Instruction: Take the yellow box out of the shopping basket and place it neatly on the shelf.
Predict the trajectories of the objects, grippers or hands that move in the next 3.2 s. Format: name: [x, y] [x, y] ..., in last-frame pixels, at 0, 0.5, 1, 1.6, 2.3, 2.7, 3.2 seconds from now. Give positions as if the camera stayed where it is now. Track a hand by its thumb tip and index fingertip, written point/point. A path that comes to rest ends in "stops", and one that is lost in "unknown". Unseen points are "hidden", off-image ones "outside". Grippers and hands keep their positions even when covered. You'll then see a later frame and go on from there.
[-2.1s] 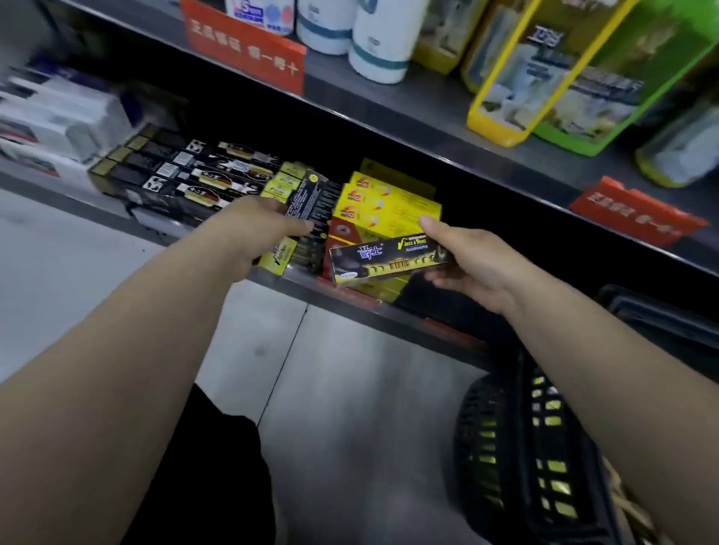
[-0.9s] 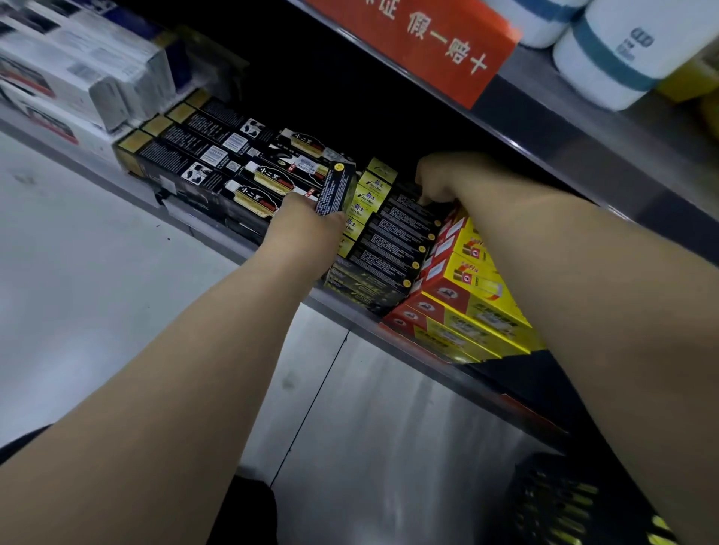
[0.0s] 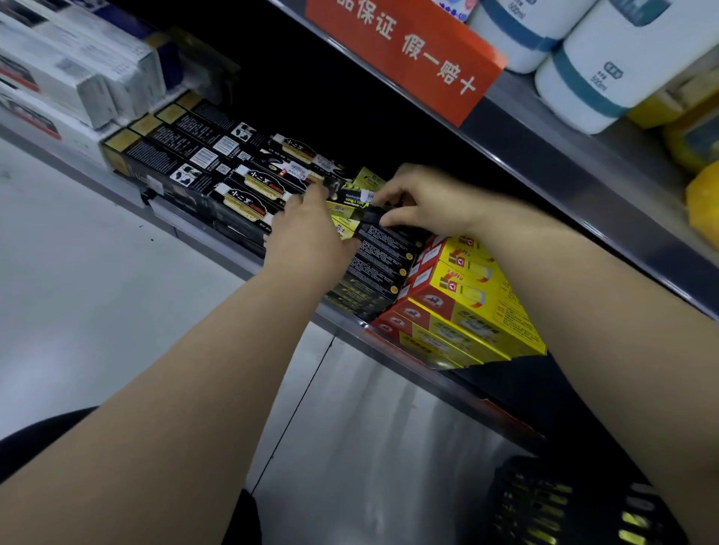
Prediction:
black and yellow shoe polish box: [359, 211] [379, 158] [386, 160] [391, 177] [405, 189] [405, 189] hidden
left hand: [360, 238]/[325, 185] [362, 244]/[337, 209] [370, 245]/[353, 217] [390, 252]/[373, 220] [519, 335]/[507, 307] outside outside
right hand: [379, 217]/[370, 199] [371, 179]/[376, 143] [392, 172]/[395, 149] [414, 195]/[397, 165] [512, 335]/[495, 313] outside outside

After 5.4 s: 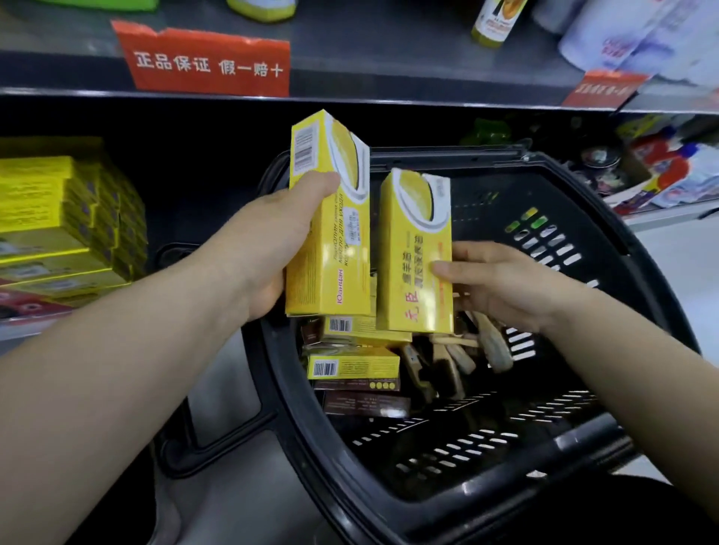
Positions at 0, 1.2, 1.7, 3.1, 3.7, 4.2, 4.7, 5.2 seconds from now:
yellow leather care box: [329, 216] [338, 247] [302, 236] [205, 262] [40, 257] outside outside outside
yellow leather care box: [416, 252] [431, 236] [372, 229] [263, 253] [101, 240] outside outside outside
yellow leather care box: [354, 366] [354, 366] [354, 366] [347, 255] [188, 223] [64, 224] [192, 248] [165, 250]
left hand: [345, 180]/[362, 203] [343, 209]/[337, 213] [377, 222]/[331, 198] [276, 225]/[202, 196] [125, 212]/[64, 174] outside outside outside
right hand: [431, 274]/[409, 269] [441, 200]/[392, 222] [412, 204]/[356, 235] [341, 247]/[330, 243] [262, 154]/[233, 191] [124, 164]/[139, 187] [231, 221]/[246, 190] [213, 257]/[213, 227]

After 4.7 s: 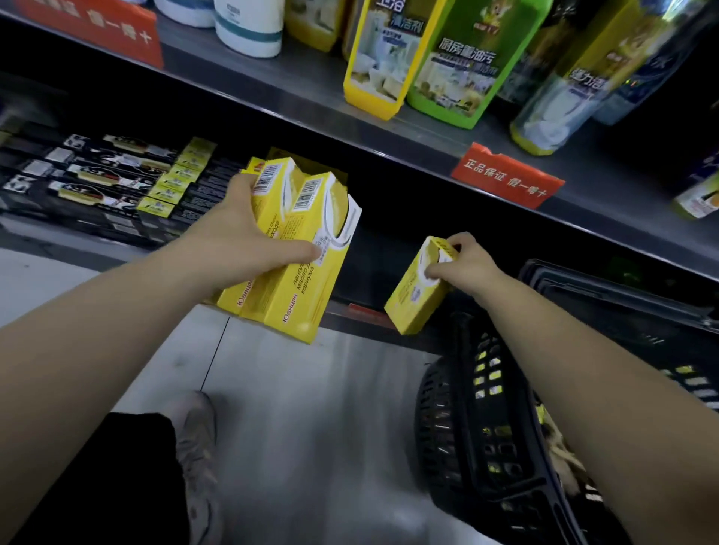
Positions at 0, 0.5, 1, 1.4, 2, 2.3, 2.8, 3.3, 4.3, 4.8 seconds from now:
yellow leather care box: [258, 238] [249, 198] [266, 201] [279, 217] [291, 245] [288, 231] [298, 234] [315, 257] [360, 248] [383, 251]
yellow leather care box: [309, 256] [303, 215] [316, 219] [330, 236] [419, 261] [404, 232] [365, 264] [377, 264] stops
yellow leather care box: [421, 285] [373, 276] [355, 285] [378, 285] stops
left hand: [320, 247]/[267, 175] [317, 214]/[272, 143] [327, 208]/[292, 151] [352, 229]/[308, 168] [326, 205]/[316, 184] [311, 198]/[316, 173] [323, 201]/[311, 189] [354, 236]/[333, 220] [349, 240]/[346, 234] [432, 273]/[436, 262]
right hand: [427, 271]/[444, 251] [383, 287]/[386, 263] [392, 303]/[368, 276] [383, 236]/[364, 211] [441, 239]/[442, 231] [415, 231]/[429, 212] [387, 301]/[380, 256] [366, 266]/[366, 181] [376, 264]/[382, 243] [432, 229]/[422, 226]

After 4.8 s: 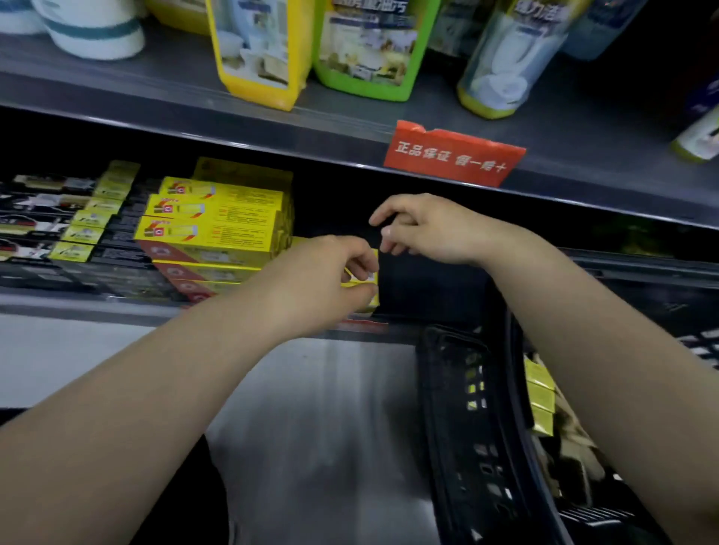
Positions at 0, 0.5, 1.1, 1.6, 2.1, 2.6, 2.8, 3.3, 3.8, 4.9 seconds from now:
yellow leather care box: [541, 420] [529, 417] [558, 379] [615, 363] [608, 352] [601, 338] [604, 342] [621, 351] [555, 322] [193, 343]
yellow leather care box: [540, 397] [540, 397] [540, 397] [540, 397] [518, 380] [559, 384] [669, 350] [633, 321] [596, 304] [271, 301]
yellow leather care box: [539, 374] [539, 374] [539, 374] [539, 374] [539, 374] [539, 374] [539, 374] [539, 374] [502, 370] [380, 295]
left hand: [376, 287]/[382, 272] [578, 402]/[582, 379] [581, 323]/[571, 280] [694, 326]/[596, 296] [623, 300]/[634, 328] [623, 278]/[622, 308] [665, 291]/[595, 282] [660, 324]/[658, 314] [600, 296]/[581, 292] [274, 291]/[296, 285]
right hand: [379, 229]/[369, 226] [535, 404]/[530, 384] [568, 404]/[563, 392] [587, 341]/[576, 357] [522, 399]/[520, 363] [553, 392]/[548, 369] [680, 332]/[620, 317] [630, 307]/[576, 288] [503, 381]/[508, 368] [375, 232]/[335, 268]

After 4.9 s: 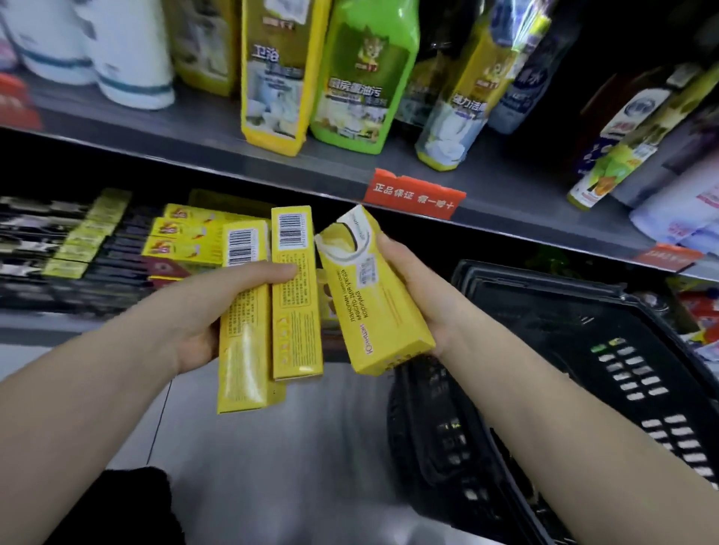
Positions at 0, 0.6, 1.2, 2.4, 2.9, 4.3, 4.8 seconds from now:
yellow leather care box: [247, 316] [240, 332] [243, 335] [269, 333] [265, 332] [321, 315] [355, 262]
yellow leather care box: [295, 292] [286, 321] [284, 327] [341, 314] [351, 235] [307, 245] [307, 245]
yellow leather care box: [373, 290] [351, 264] [318, 256] [305, 257] stops
left hand: [299, 284]/[309, 284] [300, 306]/[290, 303] [291, 314]/[287, 319] [319, 302]/[308, 310] [309, 307]/[296, 311] [316, 330]/[305, 313] [330, 300]/[315, 250]
right hand: [368, 245]/[337, 272] [347, 242]/[357, 235] [336, 267]/[335, 241] [342, 293]/[343, 274] [359, 227]/[370, 222] [351, 290]/[335, 268] [361, 262]/[362, 245]

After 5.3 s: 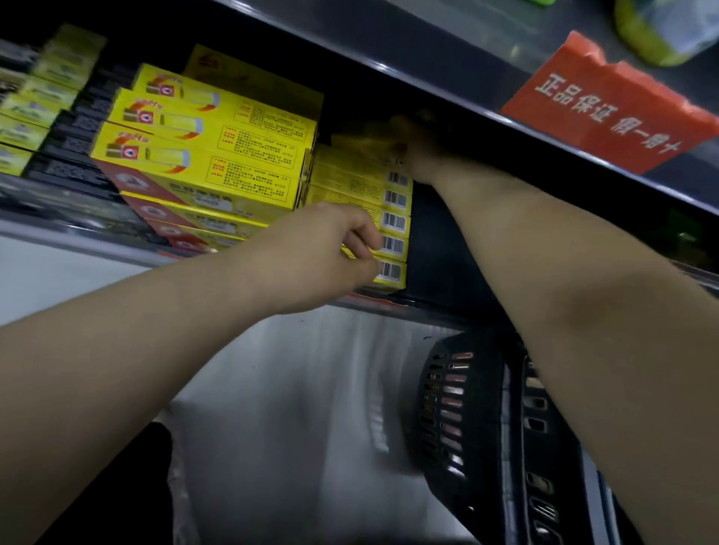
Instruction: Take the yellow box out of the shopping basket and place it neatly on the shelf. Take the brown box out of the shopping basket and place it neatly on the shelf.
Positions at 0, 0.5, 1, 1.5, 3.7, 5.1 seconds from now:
yellow leather care box: [368, 146] [357, 157] [374, 155] stops
brown shoe polish box: hidden hidden hidden [509, 500] [574, 342] [558, 288]
brown shoe polish box: hidden hidden hidden [507, 467] [541, 446] outside
left hand: [389, 262]/[389, 248] [413, 264]/[422, 252] [653, 415]/[682, 408] [675, 507]/[675, 482] [702, 406]/[667, 360] outside/[709, 317]
right hand: [397, 135]/[390, 144] [397, 185]/[397, 176] [642, 384]/[635, 370] [539, 463]/[524, 447] [568, 479]/[553, 437] [488, 420]/[476, 390]

